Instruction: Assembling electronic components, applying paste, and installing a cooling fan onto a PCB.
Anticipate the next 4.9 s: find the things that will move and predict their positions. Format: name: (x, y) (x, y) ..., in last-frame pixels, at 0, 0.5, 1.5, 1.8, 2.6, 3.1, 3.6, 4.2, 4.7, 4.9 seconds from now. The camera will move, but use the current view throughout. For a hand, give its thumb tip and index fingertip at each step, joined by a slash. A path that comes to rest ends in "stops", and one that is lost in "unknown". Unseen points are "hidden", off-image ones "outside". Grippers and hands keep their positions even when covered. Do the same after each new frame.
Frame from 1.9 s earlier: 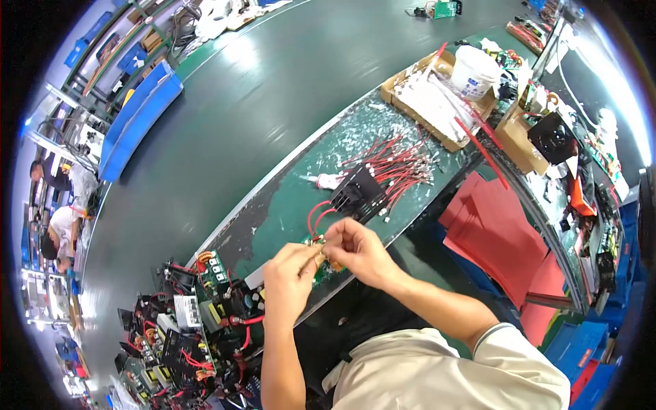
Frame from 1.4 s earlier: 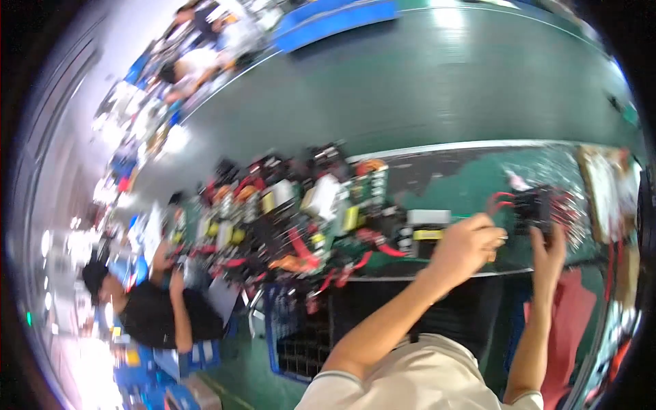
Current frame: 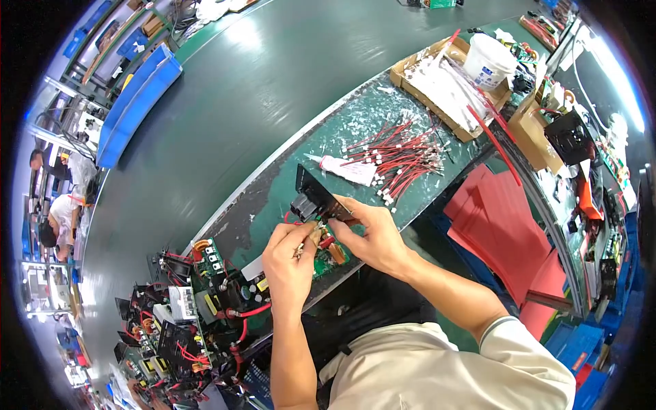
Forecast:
green circuit board with fan and red wires: (313, 264) (314, 264) (309, 270) (307, 269) (306, 262) (309, 261) (311, 262) (280, 274) (291, 266) (294, 265)
black socket end panel: (319, 197) (319, 200) (321, 187) (321, 187) (311, 193) (304, 202) (310, 200) (294, 181) stops
left hand: (311, 237)/(312, 223) (312, 239)/(312, 225) (313, 248)/(314, 231) (313, 255)/(318, 243) (296, 230)/(298, 218) (299, 233)/(300, 223) (305, 231)/(303, 220) (254, 308)/(234, 291) (316, 293)/(269, 259) (315, 286)/(267, 255)
right hand: (335, 224)/(326, 197) (337, 227)/(327, 197) (324, 242)/(328, 251) (325, 244)/(330, 255) (326, 212)/(337, 202) (324, 222)/(320, 195) (323, 226)/(324, 196) (379, 134)/(374, 132) (344, 282)/(323, 232) (337, 277)/(323, 225)

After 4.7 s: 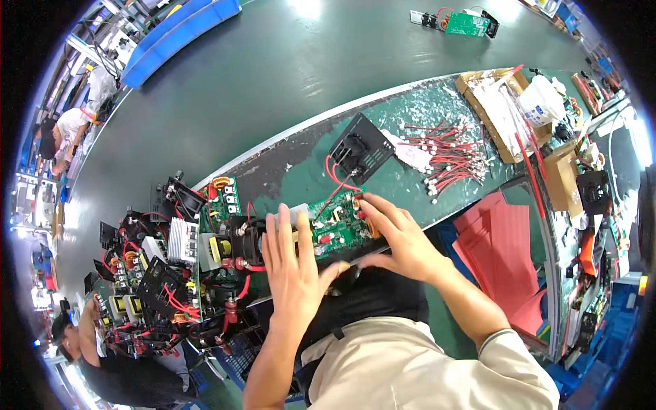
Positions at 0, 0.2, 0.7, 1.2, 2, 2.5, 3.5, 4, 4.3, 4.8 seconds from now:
green circuit board with fan and red wires: (320, 230) (320, 230) (319, 233) (313, 214) (318, 210) (316, 214) stops
red paste applicator stick: (531, 172) (531, 172) (531, 172) (531, 172) (538, 162) (538, 154) (446, 234) (448, 235) (443, 243) (421, 252)
left hand: (334, 265)/(300, 215) (333, 257)/(296, 211) (340, 252)/(294, 215) (327, 237)/(284, 204) (334, 236)/(284, 202) (336, 238)/(287, 204) (349, 238)/(295, 199) (350, 238)/(296, 198) (352, 240)/(296, 199) (351, 240)/(291, 199)
right hand: (367, 260)/(365, 202) (359, 253)/(364, 196) (356, 253)/(360, 201) (455, 228)/(451, 224) (529, 147)/(525, 147) (525, 150)/(523, 140) (402, 233)/(401, 225) (405, 221)/(402, 217) (394, 236)/(391, 233) (375, 243)/(372, 242)

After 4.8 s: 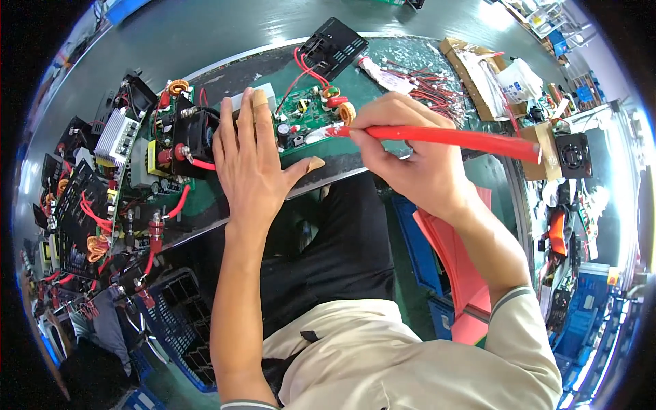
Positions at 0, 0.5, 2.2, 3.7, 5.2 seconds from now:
green circuit board with fan and red wires: (285, 123) (285, 122) (273, 77) (114, 73) (114, 73)
red paste applicator stick: (430, 134) (415, 149) (513, 141) stops
green circuit board with black end panels: (410, 3) (410, 3) (410, 3) (268, 22) (395, 49)
left hand: (320, 158)/(261, 91) (316, 158)/(257, 92) (198, 72)/(171, 22) (237, 13)/(238, 8) (265, 77)/(251, 66)
right hand: (364, 134)/(364, 126) (346, 145)/(343, 135) (489, 137)/(499, 129) (381, 224)/(379, 214) (456, 59)/(419, 46)

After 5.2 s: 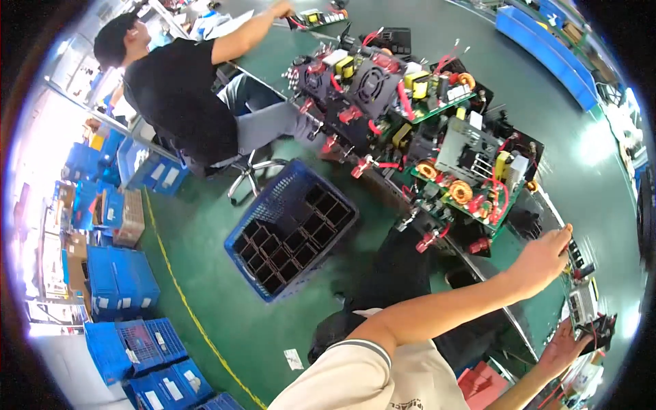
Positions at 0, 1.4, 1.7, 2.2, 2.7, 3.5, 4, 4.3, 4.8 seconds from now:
green circuit board with black end panels: (581, 292) (530, 310) (522, 269) (524, 270) hidden hidden hidden hidden hidden
left hand: (558, 259)/(560, 245) (520, 245)/(525, 248) (532, 213)/(529, 220) (537, 226)/(538, 229) unknown
right hand: (589, 335)/(589, 312) (530, 349)/(530, 338) (534, 319)/(542, 314) (534, 324)/(544, 313) unknown

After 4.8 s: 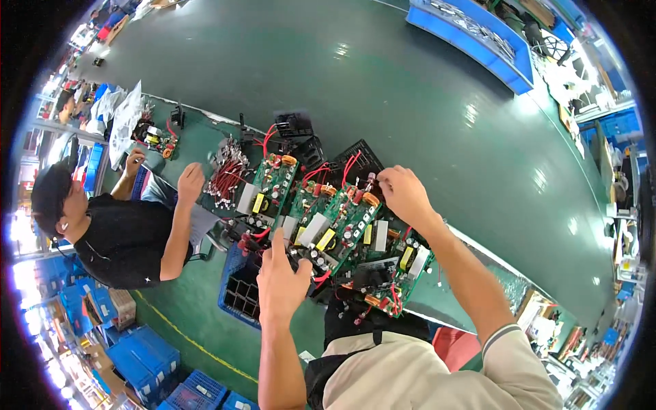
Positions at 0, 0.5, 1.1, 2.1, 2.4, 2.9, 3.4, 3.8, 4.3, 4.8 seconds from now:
green circuit board with fan and copper coil: (333, 230) (327, 221) (407, 191) outside outside outside stops
left hand: (302, 261)/(275, 232) (274, 262)/(262, 226) (314, 258)/(274, 202) outside outside (475, 407)/(480, 407) outside outside (397, 355)/(402, 344) (387, 355)/(393, 348)
right hand: (381, 183)/(384, 179) (361, 208)/(354, 216) (422, 186)/(417, 180) outside outside outside outside (510, 328)/(518, 318) (425, 239)/(429, 225) (422, 231)/(435, 212)

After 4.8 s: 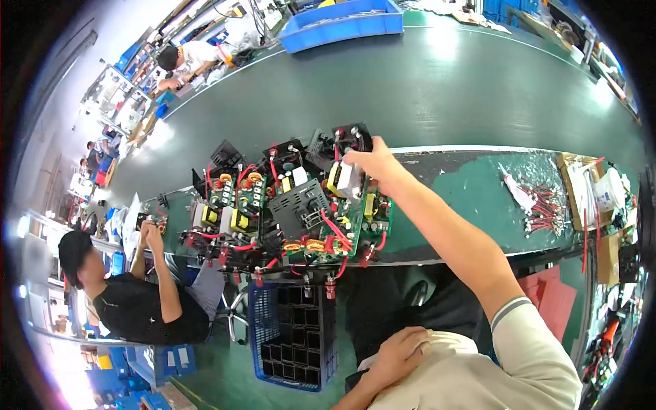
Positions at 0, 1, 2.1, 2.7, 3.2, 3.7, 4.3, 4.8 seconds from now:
green circuit board with fan and vented panel: (330, 200) (458, 219) (466, 210) (458, 218) (458, 218) (458, 218) (448, 220) (438, 225)
left hand: (424, 346)/(428, 333) (418, 264)/(415, 249) (472, 210)/(465, 156) (463, 208)/(462, 190) (456, 201)/(453, 182) (475, 191)/(469, 181) (450, 196)/(452, 153) (441, 201)/(434, 177)
right hand: (344, 157)/(361, 143) (468, 199)/(477, 171) (473, 207)/(472, 205) (478, 196)/(476, 191) (466, 197)/(459, 200) (482, 191)/(476, 191) (481, 189)/(478, 186) (460, 194)/(459, 193)

